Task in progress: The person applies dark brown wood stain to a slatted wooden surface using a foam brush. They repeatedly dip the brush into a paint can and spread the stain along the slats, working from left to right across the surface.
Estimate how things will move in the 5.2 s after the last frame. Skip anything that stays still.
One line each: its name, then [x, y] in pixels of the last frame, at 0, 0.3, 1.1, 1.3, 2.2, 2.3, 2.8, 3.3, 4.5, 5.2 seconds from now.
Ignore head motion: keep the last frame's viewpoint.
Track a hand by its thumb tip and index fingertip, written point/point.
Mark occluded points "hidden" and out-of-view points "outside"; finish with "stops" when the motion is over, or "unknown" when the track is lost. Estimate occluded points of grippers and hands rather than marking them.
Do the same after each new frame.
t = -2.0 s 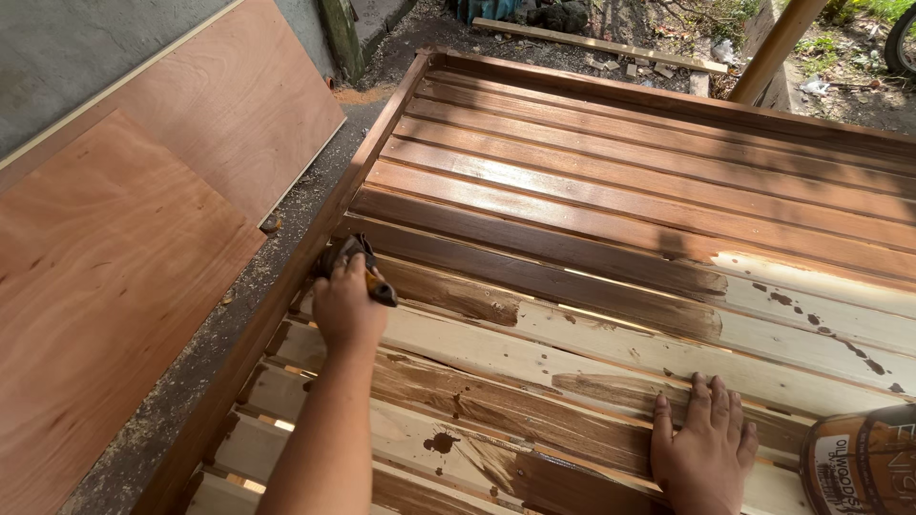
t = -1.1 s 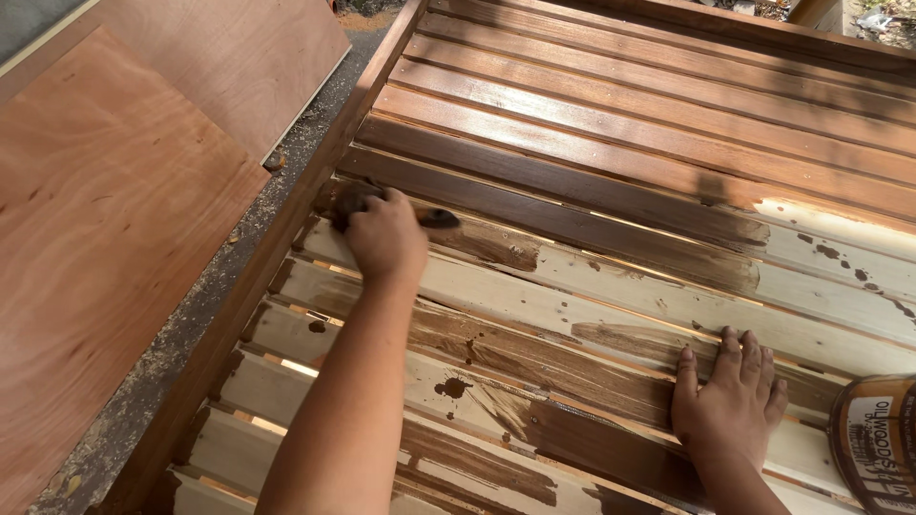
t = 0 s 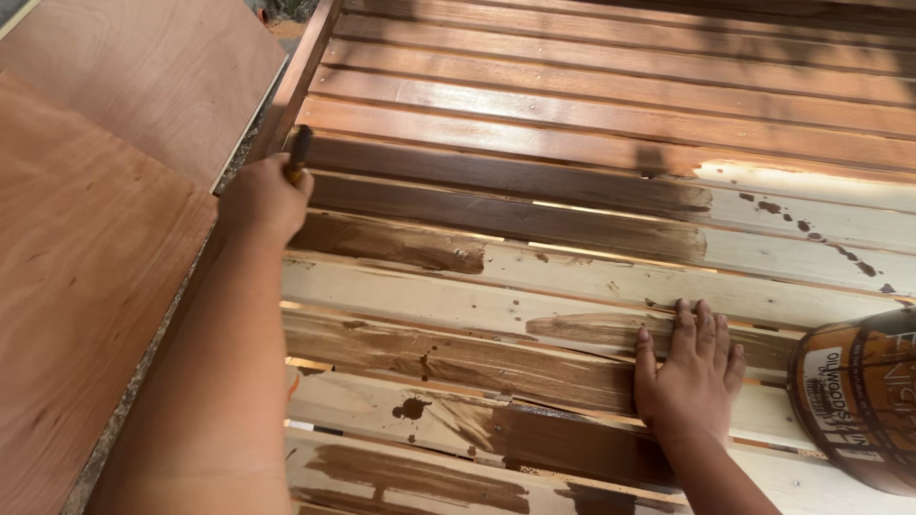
yellow-handled brush with cloth-wrapped head: [292, 172] [237, 149] [266, 213] [232, 223] [424, 234] [490, 249] [297, 268] [912, 377] outside outside
open can of dark wood stain: [866, 401] [866, 401] [866, 401] [866, 401] [866, 401] [866, 401] [866, 401] [866, 401] outside outside
left hand: [305, 170]/[289, 172] [265, 145]/[255, 137] [284, 200]/[277, 202] [249, 197]/[249, 206] [445, 237]/[440, 245] [508, 252]/[504, 263] [311, 236]/[319, 244] outside outside outside
right hand: [644, 332]/[686, 299] [645, 333]/[688, 300] [645, 334]/[688, 300] [646, 334]/[688, 301] [643, 334]/[688, 300] [644, 333]/[689, 299] [652, 338]/[700, 306] outside outside outside

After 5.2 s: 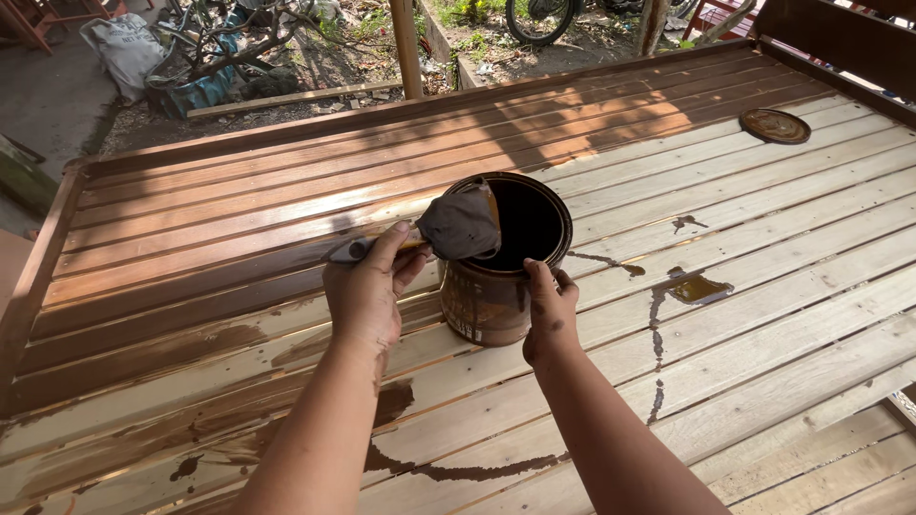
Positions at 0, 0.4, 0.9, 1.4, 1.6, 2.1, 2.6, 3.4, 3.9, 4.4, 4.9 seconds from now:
yellow-handled brush with cloth-wrapped head: [422, 233] [396, 251] [156, 351] [197, 331] [264, 302] [112, 343] [278, 293] outside [271, 286] [249, 294] [261, 304]
left hand: [401, 228]/[397, 234] [355, 268]/[376, 256] [135, 346]/[131, 347] [211, 321]/[203, 309] [280, 298]/[272, 285] [137, 330]/[126, 327] [285, 298]/[270, 308] [12, 347]/outside [285, 277]/[288, 290] [264, 285]/[265, 299] [279, 301]/[272, 315]
right hand: [528, 261]/[554, 271] [556, 269]/[563, 287] [391, 349]/[394, 324] [394, 325]/[408, 302] stops

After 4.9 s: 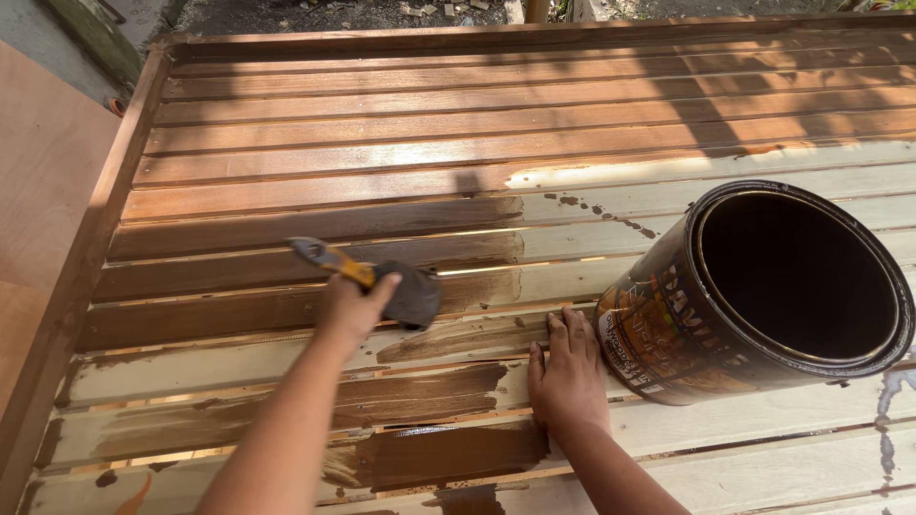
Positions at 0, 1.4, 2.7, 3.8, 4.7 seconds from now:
yellow-handled brush with cloth-wrapped head: [372, 280] [261, 282] [217, 268] [24, 331] [11, 356]
left hand: [395, 282]/[381, 294] [268, 286]/[251, 298] [227, 271]/[204, 282] [68, 316]/[36, 352] [62, 334]/[27, 364]

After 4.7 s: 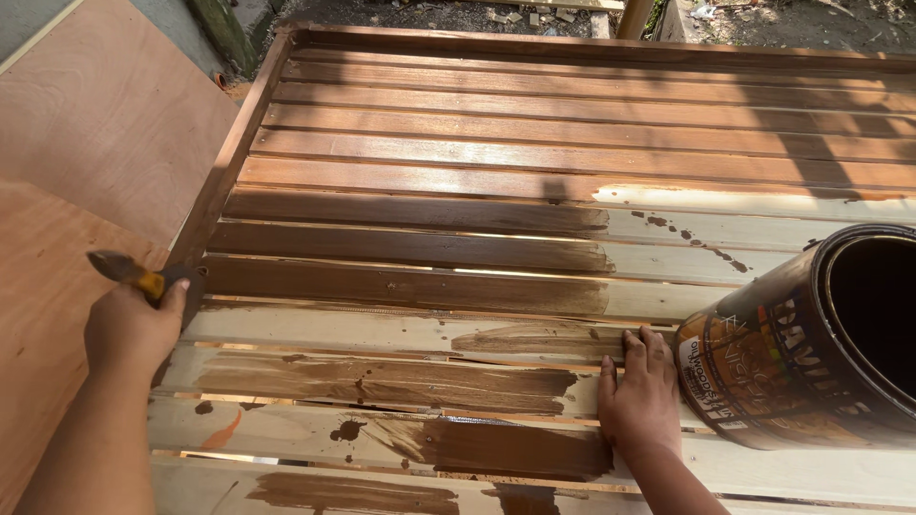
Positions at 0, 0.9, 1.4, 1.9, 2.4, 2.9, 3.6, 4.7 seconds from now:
yellow-handled brush with cloth-wrapped head: [155, 285] [334, 312] [386, 342] [533, 358] outside outside outside [417, 394]
open can of dark wood stain: [816, 340] [816, 340] [816, 340] [816, 340] [878, 379] [813, 397] [825, 390] [828, 338]
left hand: [195, 273]/[164, 295] [360, 310]/[343, 336] [396, 353]/[374, 348] [551, 341]/[554, 347] outside outside outside [384, 393]/[390, 389]
right hand: [607, 359]/[631, 334] [610, 360]/[631, 336] [650, 406]/[673, 394] outside outside outside outside outside

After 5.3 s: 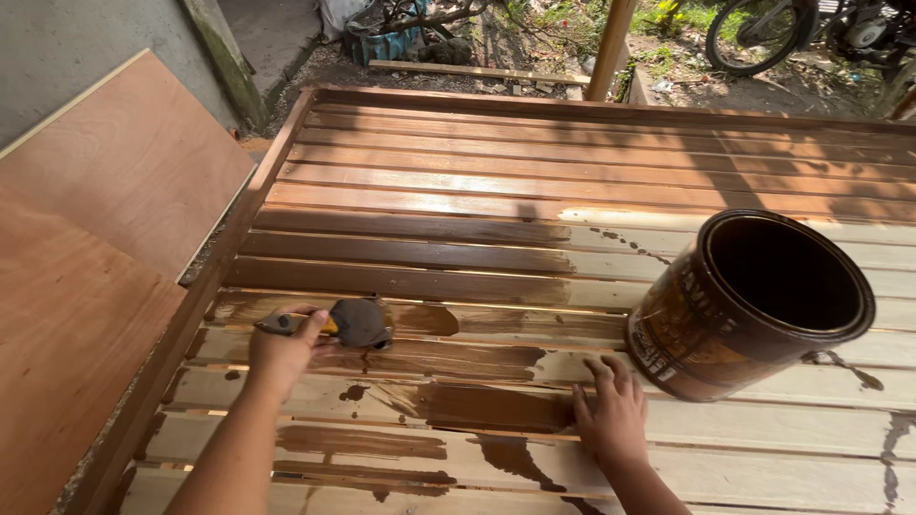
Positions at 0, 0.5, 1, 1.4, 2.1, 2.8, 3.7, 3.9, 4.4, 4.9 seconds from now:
yellow-handled brush with cloth-wrapped head: [329, 325] [332, 330] [243, 303] [262, 303] [486, 300] [287, 274] [236, 284] [228, 296] [524, 293] [312, 310]
left hand: [323, 311]/[321, 308] [362, 352]/[366, 342] [257, 321]/[253, 302] [283, 322]/[260, 309] [500, 295]/[497, 283] [295, 279]/[291, 265] [259, 265]/[264, 263] [251, 270]/[259, 268] [543, 291]/[535, 282] [335, 310]/[333, 290]

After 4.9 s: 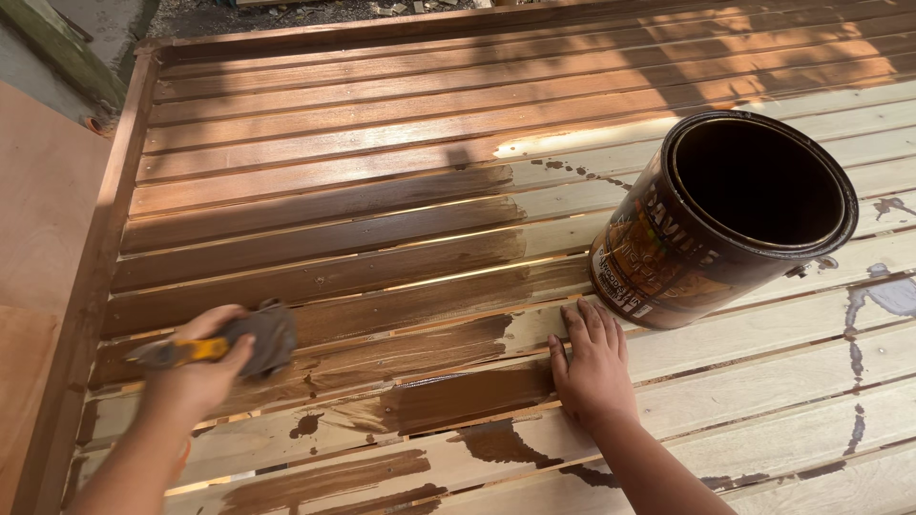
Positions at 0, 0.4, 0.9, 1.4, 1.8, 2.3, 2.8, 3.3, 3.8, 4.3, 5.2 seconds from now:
yellow-handled brush with cloth-wrapped head: [222, 348] [152, 367] [273, 355] [161, 374] [497, 316] [312, 332] [409, 325] [59, 404] [155, 358] [28, 336] [71, 374]
left hand: [253, 340]/[243, 314] [165, 357]/[151, 332] [311, 355]/[312, 327] [170, 367]/[162, 343] [513, 319]/[518, 297] [360, 341]/[366, 316] [435, 333]/[443, 306] [80, 396]/[60, 366] [178, 353]/[170, 321] [77, 334]/[68, 310] [87, 364]/[78, 338]

